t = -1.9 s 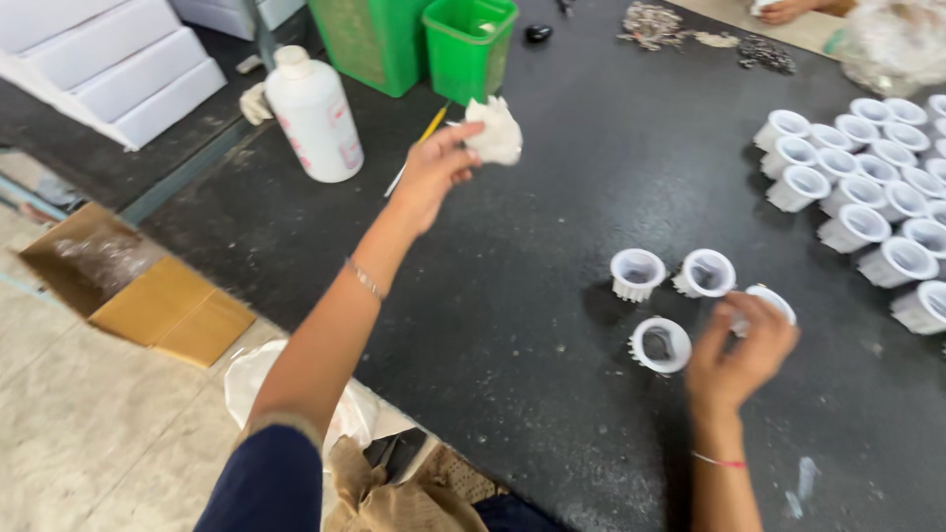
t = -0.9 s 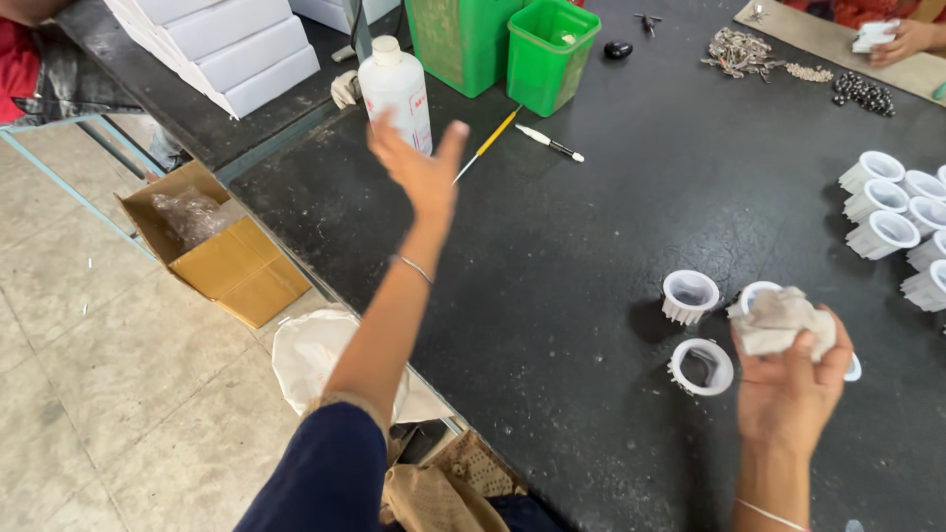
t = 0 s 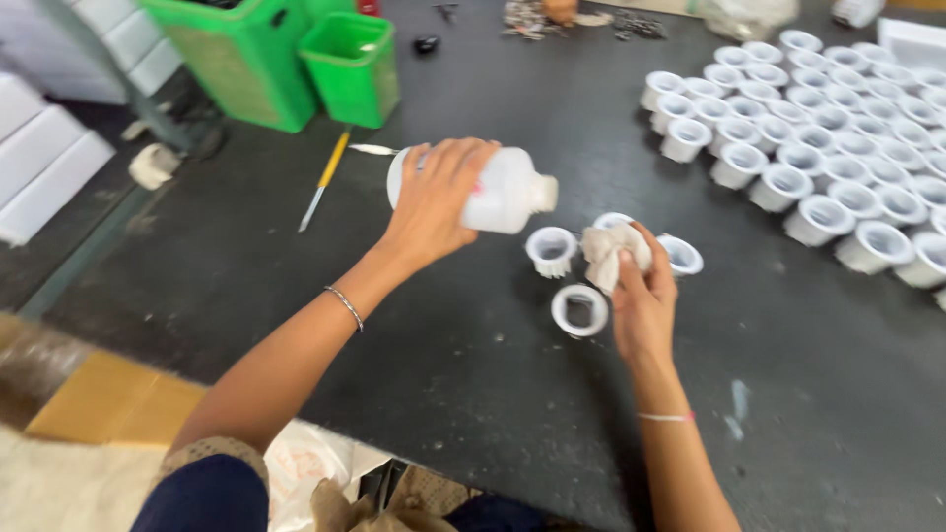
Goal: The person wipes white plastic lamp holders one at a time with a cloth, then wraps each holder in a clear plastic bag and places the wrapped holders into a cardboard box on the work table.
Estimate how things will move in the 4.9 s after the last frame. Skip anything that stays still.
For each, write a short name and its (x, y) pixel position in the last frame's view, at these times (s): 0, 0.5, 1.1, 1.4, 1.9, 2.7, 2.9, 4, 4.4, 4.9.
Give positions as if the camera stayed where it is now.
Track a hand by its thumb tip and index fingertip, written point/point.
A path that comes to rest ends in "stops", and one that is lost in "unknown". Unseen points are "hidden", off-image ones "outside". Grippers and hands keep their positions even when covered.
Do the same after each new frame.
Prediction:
off-white wiping cloth: (613, 253) (618, 243) (620, 235) (630, 236) (661, 229) (791, 252) (781, 253) (711, 254) (682, 261) (660, 291)
white plastic bottle: (473, 189) (594, 142) (636, 112) (618, 149) (407, 128) (271, 177) stops
white plastic lamp holder: (579, 310) (579, 310) (579, 310) (579, 310) (579, 310) (579, 310) (579, 310) (608, 267) (594, 253) (608, 278)
left hand: (470, 230)/(491, 147) (594, 174)/(653, 158) (613, 150)/(685, 134) (581, 165)/(663, 129) (432, 153)/(370, 79) (267, 209)/(209, 202) (490, 282)/(472, 254) (583, 258)/(606, 267) (569, 247)/(586, 250) (589, 251)/(608, 274)
right hand: (627, 255)/(634, 223) (641, 241)/(637, 220) (642, 234)/(638, 214) (649, 232)/(644, 210) (678, 229)/(674, 207) (805, 260)/(831, 238) (794, 260)/(820, 235) (757, 243)/(730, 223) (703, 254)/(708, 234) (667, 291)/(682, 262)

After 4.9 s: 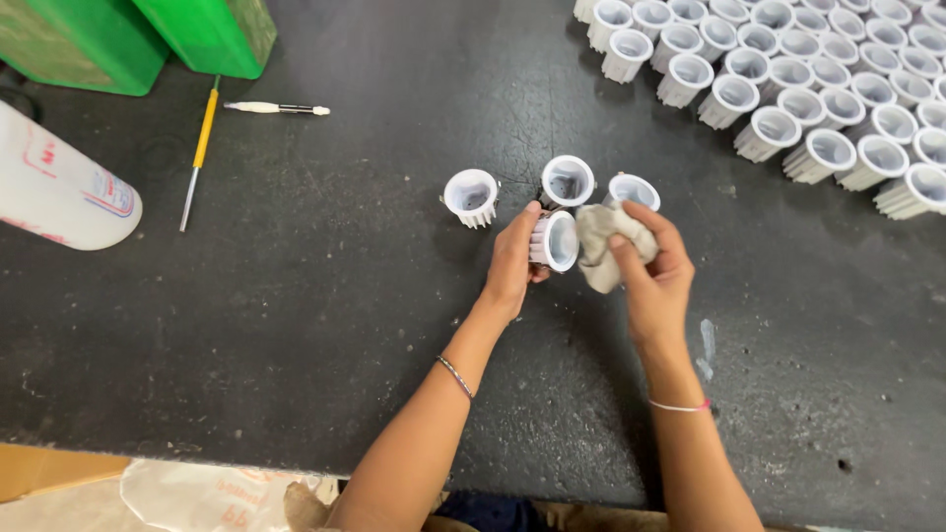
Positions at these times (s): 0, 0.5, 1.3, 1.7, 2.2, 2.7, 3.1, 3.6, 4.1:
off-white wiping cloth: (609, 242) (564, 261) (553, 301) (607, 289) (597, 292) (730, 266) (686, 249) (620, 247) (619, 243)
white plastic lamp holder: (554, 241) (554, 245) (532, 235) (537, 228) (583, 239) (770, 225) (745, 225) stops
white plastic lamp holder: (471, 197) (471, 197) (471, 197) (471, 197) (471, 197) (471, 197) (529, 208) (584, 255) (566, 241)
left hand: (529, 206)/(552, 228) (529, 211)/(554, 235) (501, 203)/(524, 218) (503, 201)/(531, 216) (582, 252)/(562, 194) (494, 212)/(418, 173) (541, 228)/(505, 190) (585, 273)/(581, 225) (568, 261)/(559, 214)
right hand: (616, 241)/(629, 208) (576, 282)/(557, 260) (575, 307)/(546, 292) (619, 298)/(600, 257) (589, 295)/(586, 252) (735, 260)/(762, 231) (689, 246)/(693, 217) (609, 249)/(612, 226) (625, 259)/(615, 236)

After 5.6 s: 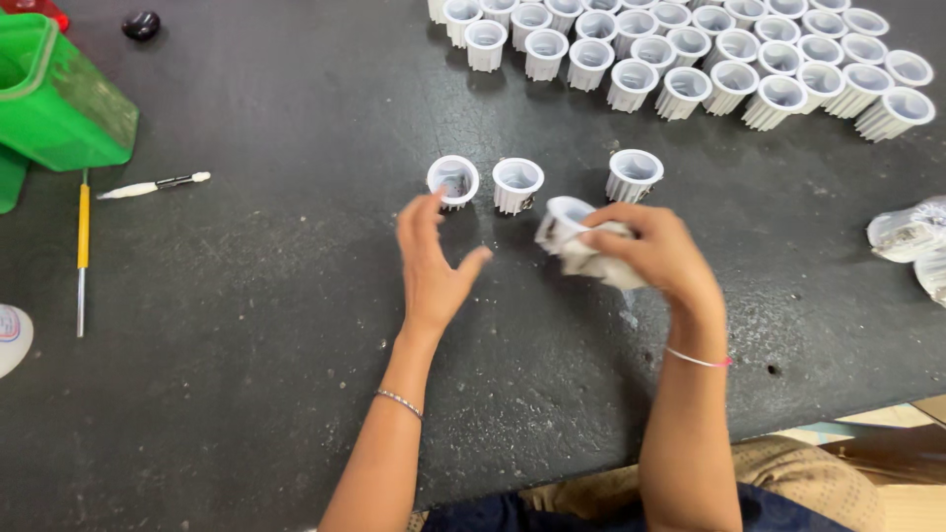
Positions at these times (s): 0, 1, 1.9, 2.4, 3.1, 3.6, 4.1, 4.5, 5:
off-white wiping cloth: (599, 259) (483, 258) (473, 237) (514, 230) (519, 287) (521, 351) (725, 166) (701, 161) (681, 156)
white plastic lamp holder: (566, 225) (601, 218) stops
white plastic lamp holder: (452, 182) (408, 223) (468, 260) (465, 251) (463, 245) (466, 245) (560, 175) (568, 157) (553, 160)
left hand: (485, 254)/(439, 188) (417, 218)/(387, 198) (487, 273)/(474, 225) (485, 274)/(470, 224) (491, 271)/(465, 220) (492, 273)/(463, 222) (571, 201)/(540, 147) (565, 184)/(549, 124) (519, 204)/(471, 156)
right hand: (591, 241)/(588, 229) (485, 241)/(475, 234) (489, 256)/(469, 239) (538, 246)/(507, 239) (524, 292)/(503, 284) (545, 343)/(527, 345) (723, 187)/(749, 160) (711, 182)/(730, 153) (688, 179)/(708, 139)

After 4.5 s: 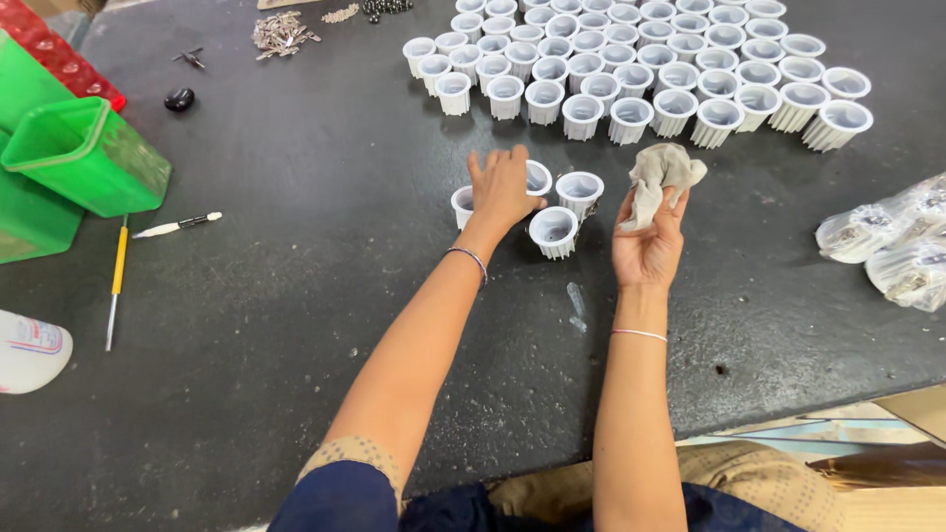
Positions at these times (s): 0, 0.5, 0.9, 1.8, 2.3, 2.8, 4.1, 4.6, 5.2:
off-white wiping cloth: (659, 177) (633, 173) (497, 234) (450, 279) (465, 249) (464, 282) (587, 195) (540, 211) (460, 280)
white plastic lamp holder: (464, 205) (472, 205) (423, 256) (422, 262) (432, 267) (414, 251) (421, 252) (431, 256) (441, 266)
left hand: (541, 207)/(522, 154) (499, 227)/(455, 186) (455, 282)/(429, 231) (460, 293)/(446, 237) (462, 300)/(449, 240) (448, 282)/(424, 227) (455, 281)/(426, 226) (459, 288)/(435, 233) (461, 289)/(447, 240)
right hand: (668, 196)/(686, 169) (638, 193)/(657, 156) (504, 226)/(501, 203) (476, 281)/(449, 275) (482, 253)/(465, 236) (457, 276)/(447, 258) (590, 187)/(601, 173) (543, 211)/(545, 191) (488, 283)/(456, 278)

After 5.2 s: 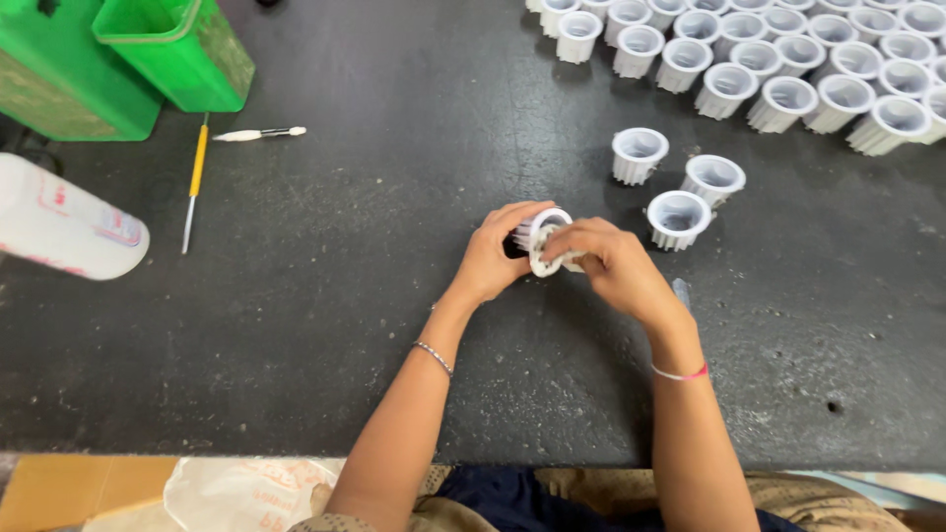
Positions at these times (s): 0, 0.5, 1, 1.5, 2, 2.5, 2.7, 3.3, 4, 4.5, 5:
off-white wiping cloth: (554, 251) (748, 192) (746, 194) (743, 197) (750, 178) (613, 207) (579, 225) (551, 278) (543, 265) (560, 228) (567, 227)
white plastic lamp holder: (637, 155) (637, 155) (637, 155) (667, 155) stops
white plastic lamp holder: (544, 233) (581, 192) (630, 185) (645, 198) stops
white plastic lamp holder: hidden hidden hidden hidden outside outside outside outside (450, 111) (489, 192) (489, 192)
left hand: (545, 259)/(544, 204) (586, 218)/(564, 171) (614, 177)/(596, 133) (668, 140)/(662, 132) (584, 164)/(582, 146) (532, 197)/(520, 172) (476, 137)/(448, 106) (337, 43)/(330, 22) (451, 148)/(450, 119) (514, 230)/(498, 211) (556, 241)/(533, 196)
right hand: (583, 260)/(553, 248) (762, 184)/(780, 171) (759, 187)/(774, 178) (755, 190)/(774, 179) (762, 179)/(772, 161) (636, 196)/(621, 173) (596, 212)/(582, 196) (551, 269)/(548, 259) (550, 251)/(550, 242) (584, 211)/(570, 199) (596, 201)/(581, 205)

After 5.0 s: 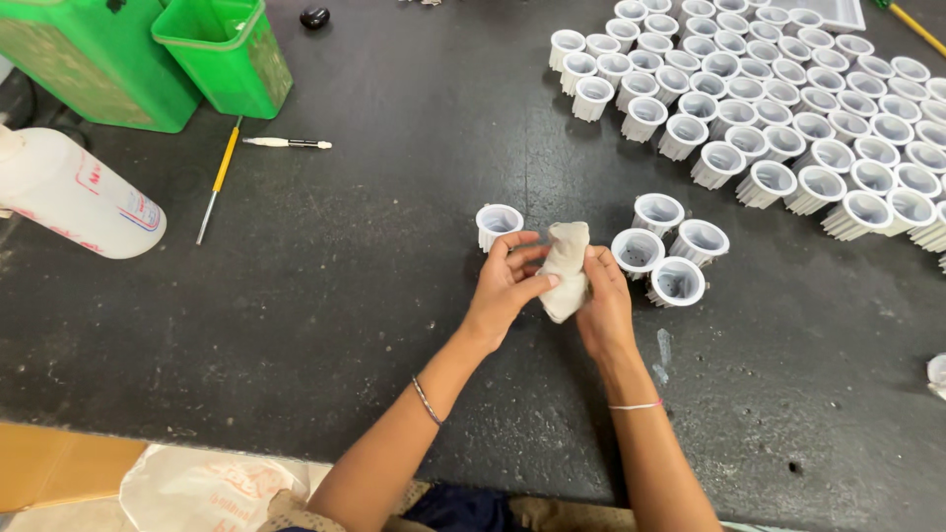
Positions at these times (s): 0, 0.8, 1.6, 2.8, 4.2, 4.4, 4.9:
off-white wiping cloth: (565, 269) (578, 253) (567, 243) (540, 243) (655, 204) (705, 212) (682, 219)
white plastic lamp holder: (498, 226) (501, 226) (521, 245) (521, 258) (515, 232) (559, 215) (591, 209)
left hand: (553, 281)/(536, 236) (515, 243)/(465, 206) (527, 269)/(521, 219) (528, 287)/(525, 233) (533, 255)/(512, 214) (566, 241)/(553, 198) (585, 236)/(578, 174)
right hand: (594, 248)/(579, 250) (597, 226)/(590, 225) (565, 234)/(568, 216) (556, 260)/(545, 240) (658, 230)/(664, 208) (705, 229)/(717, 210) (694, 213)/(697, 203)

